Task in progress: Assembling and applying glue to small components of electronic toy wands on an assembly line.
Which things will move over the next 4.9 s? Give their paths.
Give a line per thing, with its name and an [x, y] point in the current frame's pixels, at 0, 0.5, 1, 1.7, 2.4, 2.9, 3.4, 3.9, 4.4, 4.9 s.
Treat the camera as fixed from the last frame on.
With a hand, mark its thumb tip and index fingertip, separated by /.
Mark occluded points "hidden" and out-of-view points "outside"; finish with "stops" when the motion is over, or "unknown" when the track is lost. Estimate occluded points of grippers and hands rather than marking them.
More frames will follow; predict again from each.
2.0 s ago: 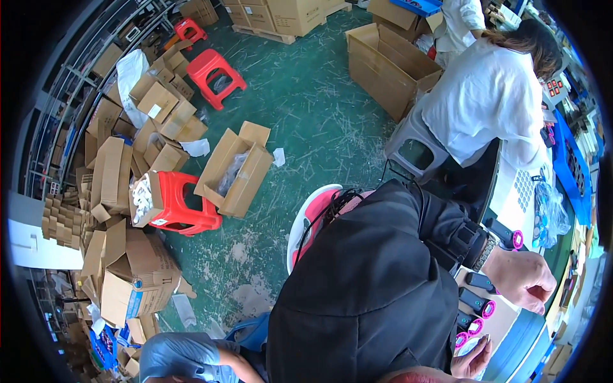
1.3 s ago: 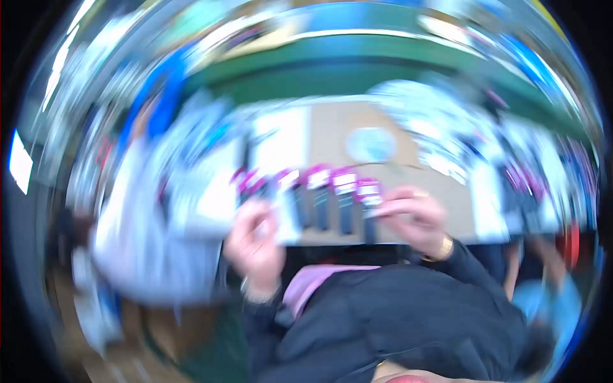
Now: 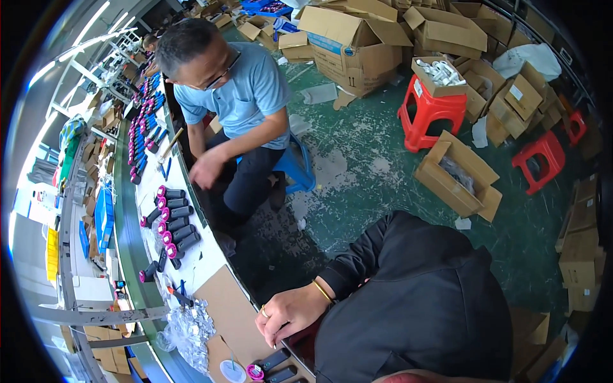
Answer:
small square chip: hidden hidden hidden [262, 373] outside outside hidden hidden hidden hidden
left hand: outside [240, 378]/[250, 377] [242, 380]/[255, 378] outside outside outside stops
right hand: [280, 343]/[278, 345] [281, 337]/[278, 337] [281, 338]/[281, 338] [262, 378]/[257, 380] outside outside outside outside outside outside

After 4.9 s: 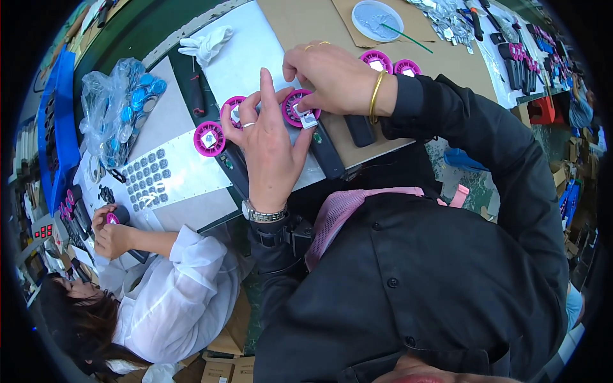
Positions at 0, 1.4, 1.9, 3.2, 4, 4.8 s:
cloth-wrapped hammer with orange and black handle: [475, 16] [475, 16] [475, 16] [476, 14] [509, 56] [480, 100]
small square chip: hidden [343, 58] [348, 60] [459, 53] stops
black wand with pink round head: [407, 72] [407, 72] [407, 72] [407, 72] [407, 72] [439, 112]
left hand: [308, 126]/[268, 68] [253, 138]/[206, 114] [259, 153]/[219, 129] [393, 103]/[389, 68] [402, 108]/[389, 56] [418, 109]/[429, 54]
right hand: [302, 99]/[296, 74] [358, 54]/[351, 49] [354, 55]/[349, 48] [465, 24]/[476, 30] [499, 74]/[495, 68] [489, 129]/[485, 103]

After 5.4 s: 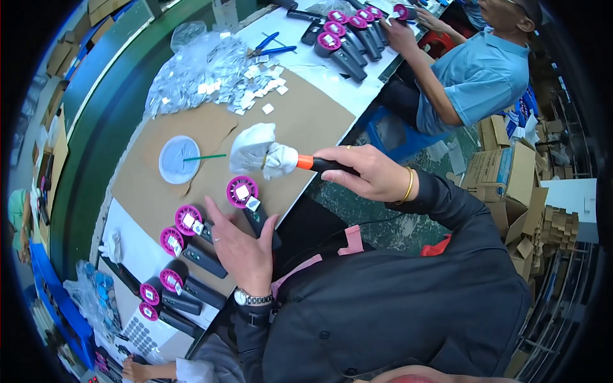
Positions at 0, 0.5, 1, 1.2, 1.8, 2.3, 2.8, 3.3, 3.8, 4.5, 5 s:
cloth-wrapped hammer with orange and black handle: [292, 160] [294, 168] [288, 172] [289, 175] [290, 166] [293, 167] [295, 164] [277, 176] [176, 249] [168, 243] [167, 240]
black wand with pink round head: [253, 209] [257, 191] [262, 191] [260, 190] [260, 189] [261, 188] [261, 190] [257, 190] [260, 195] stops
left hand: [271, 220]/[207, 199] [262, 206]/[218, 182] [267, 205]/[224, 178] [267, 205]/[221, 178] [266, 204]/[220, 176] [266, 205]/[220, 177] [266, 206]/[222, 178] [266, 204]/[227, 180] [235, 230]/[220, 230] stops
right hand: [326, 177]/[312, 154] [347, 169]/[323, 145] [348, 169]/[318, 152] [349, 169]/[318, 154] [353, 161]/[321, 143] [352, 162]/[321, 149] [360, 158]/[330, 138] [348, 163]/[317, 148] [272, 191]/[233, 185] [256, 179]/[216, 183] [254, 174]/[216, 179]

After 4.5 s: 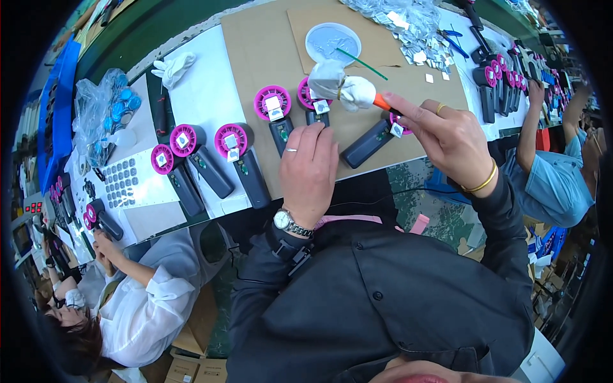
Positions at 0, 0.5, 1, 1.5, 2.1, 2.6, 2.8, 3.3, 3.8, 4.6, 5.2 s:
cloth-wrapped hammer with orange and black handle: [371, 97] [368, 94] [375, 87] [491, 66] [460, 40] [464, 44] stops
black wand with pink round head: [377, 135] [377, 135] [377, 135] [377, 135] [377, 135] [379, 130] [383, 135] [389, 137] [387, 137] [387, 137] [399, 119]
left hand: [334, 147]/[330, 130] [332, 146]/[329, 129] [331, 146]/[329, 128] [328, 144]/[325, 135] [350, 143]/[345, 133] [378, 152]/[372, 115] [384, 155]/[370, 116] [384, 135]/[397, 88] [386, 131]/[396, 84] [380, 131]/[392, 90] [300, 114]/[299, 61]
right hand: [415, 122]/[390, 94] [414, 117]/[389, 91] [417, 115]/[396, 86] [488, 94]/[496, 80] [461, 48]/[467, 42] [413, 134]/[424, 123] [397, 142]/[414, 127] [401, 126]/[405, 114] [395, 123]/[396, 111] [393, 136]/[393, 114] [328, 107]/[327, 88]

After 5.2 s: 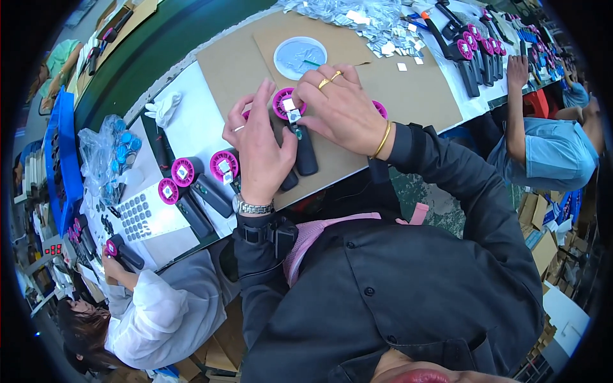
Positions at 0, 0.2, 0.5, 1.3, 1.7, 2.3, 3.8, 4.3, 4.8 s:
black wand with pink round head: [255, 120] [255, 120] [255, 120] [255, 120] [255, 120] [269, 146] stops
black wand with pink round head: [230, 175] [230, 175] [230, 175] [230, 175] [230, 175] [230, 175] [243, 184] [239, 173] [235, 178]
left hand: [282, 130]/[269, 83] [289, 125]/[270, 78] [293, 120]/[269, 76] [289, 123]/[269, 81] [254, 147]/[233, 105] [257, 138]/[227, 103] [238, 176]/[197, 146] [229, 176]/[201, 144] [231, 166]/[197, 137]
right hand: [306, 118]/[299, 102] [301, 111]/[295, 100] [297, 105]/[294, 96] [296, 126]/[296, 108] [272, 138]/[267, 124] [267, 120]/[264, 120] [241, 164]/[232, 155] [255, 184]/[250, 173] [273, 139]/[269, 134]

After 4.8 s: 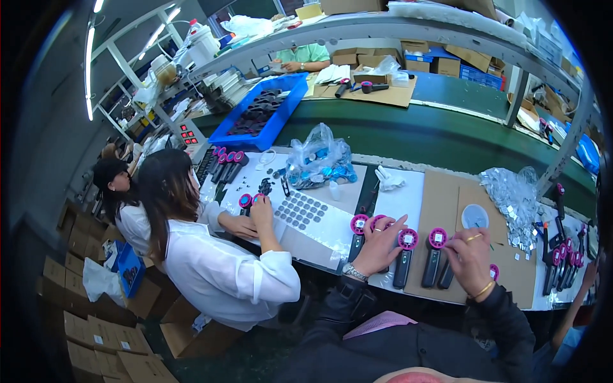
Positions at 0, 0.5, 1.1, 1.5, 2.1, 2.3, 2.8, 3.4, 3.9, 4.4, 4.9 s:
thin green glue stick: [477, 226] [477, 226] [486, 237] [486, 231] [493, 231] [489, 231] [492, 222] [503, 211] [515, 235] [499, 263] [491, 267]
black wand with pink round head: [492, 273] [492, 273] [492, 273] [492, 273] [484, 286] [474, 278] [470, 279] [471, 274] stops
left hand: [400, 249]/[405, 216] [426, 246]/[421, 245] [453, 263]/[451, 260] [468, 278]/[472, 268] [483, 286]/[494, 255] [475, 278]/[485, 245] [468, 279]/[476, 250] [469, 272]/[472, 248] stops
right hand: [447, 251]/[450, 246] [504, 255]/[510, 256] [490, 247]/[497, 245] [487, 239]/[489, 237] [492, 235]/[493, 234] [489, 234]/[490, 234] [495, 228]/[492, 230] [509, 220]/[504, 219] [521, 248]/[516, 245] [501, 278]/[500, 275] [491, 287]/[493, 282]

